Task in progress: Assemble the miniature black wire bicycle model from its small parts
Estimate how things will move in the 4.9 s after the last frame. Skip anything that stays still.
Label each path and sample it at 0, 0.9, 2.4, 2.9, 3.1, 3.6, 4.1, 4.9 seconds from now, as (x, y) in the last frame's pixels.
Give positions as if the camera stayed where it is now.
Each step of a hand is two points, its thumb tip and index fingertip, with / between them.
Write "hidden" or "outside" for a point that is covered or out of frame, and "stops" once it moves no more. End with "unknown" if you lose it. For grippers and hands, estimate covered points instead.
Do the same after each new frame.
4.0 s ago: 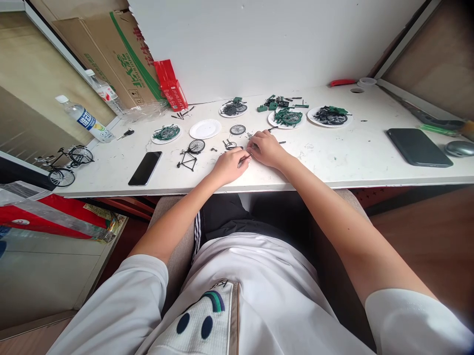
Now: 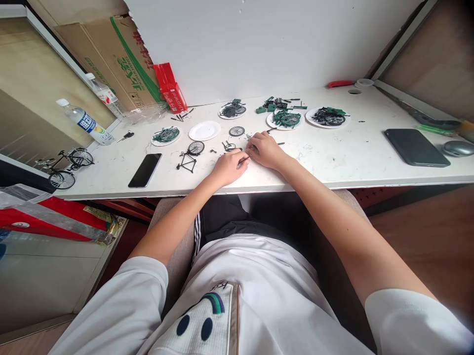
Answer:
small black rod-shaped bicycle part: (243, 160) (243, 160) (243, 159) hidden hidden hidden hidden (239, 149)
left hand: (247, 161)/(246, 165) (247, 161)/(246, 165) (249, 157)/(245, 165) (248, 158)/(248, 161) (245, 156)/(245, 160) (242, 153)/(242, 160) (242, 152)/(244, 156) (242, 151)/(244, 148)
right hand: (248, 150)/(246, 151) (249, 149)/(247, 151) (247, 137)/(245, 144) (245, 145)/(242, 152) (244, 144)/(245, 152) (250, 147)/(243, 149) (250, 145)/(244, 148) (252, 144)/(245, 145)

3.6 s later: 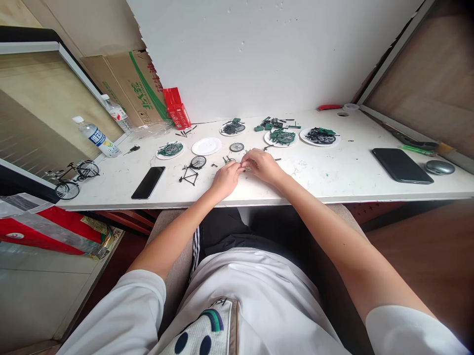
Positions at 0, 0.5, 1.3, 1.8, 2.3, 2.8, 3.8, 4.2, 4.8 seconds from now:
small black rod-shaped bicycle part: hidden hidden (238, 164) (230, 159) (231, 162) (234, 164) (227, 156) (230, 159) (232, 158)
left hand: (241, 168)/(241, 174) (241, 167)/(243, 170) (241, 166)/(243, 163) (235, 158)/(235, 160) (237, 160)/(238, 160) (241, 164)/(242, 163) (232, 154)/(229, 159) (238, 159)/(233, 160) (240, 162)/(238, 162)
right hand: (249, 163)/(242, 164) (249, 161)/(243, 163) (251, 160)/(244, 160) (253, 156)/(246, 158) (250, 157)/(244, 159) (257, 152)/(250, 155) (255, 162)/(249, 167) (249, 164)/(247, 168) (249, 163)/(249, 168)

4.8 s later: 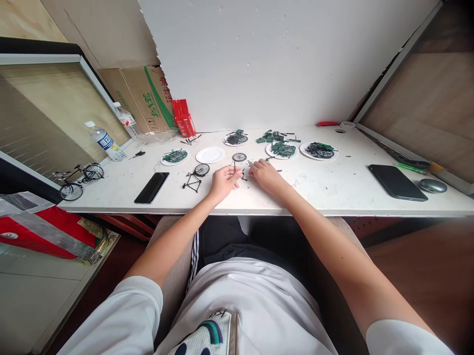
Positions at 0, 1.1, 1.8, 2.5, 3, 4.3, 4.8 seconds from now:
small black rod-shaped bicycle part: (235, 168) (242, 174) (242, 175) (242, 174) (242, 175) (230, 168) (231, 168)
thin mini screwdriver: (279, 171) (279, 171) (279, 171) (279, 171) (276, 170) (242, 166) (242, 167)
right hand: (251, 173)/(251, 178) (244, 167)/(245, 171) (249, 174)/(246, 174) (249, 165)/(245, 167) (269, 165)/(270, 168) (250, 166)/(245, 169) (252, 167)/(245, 169)

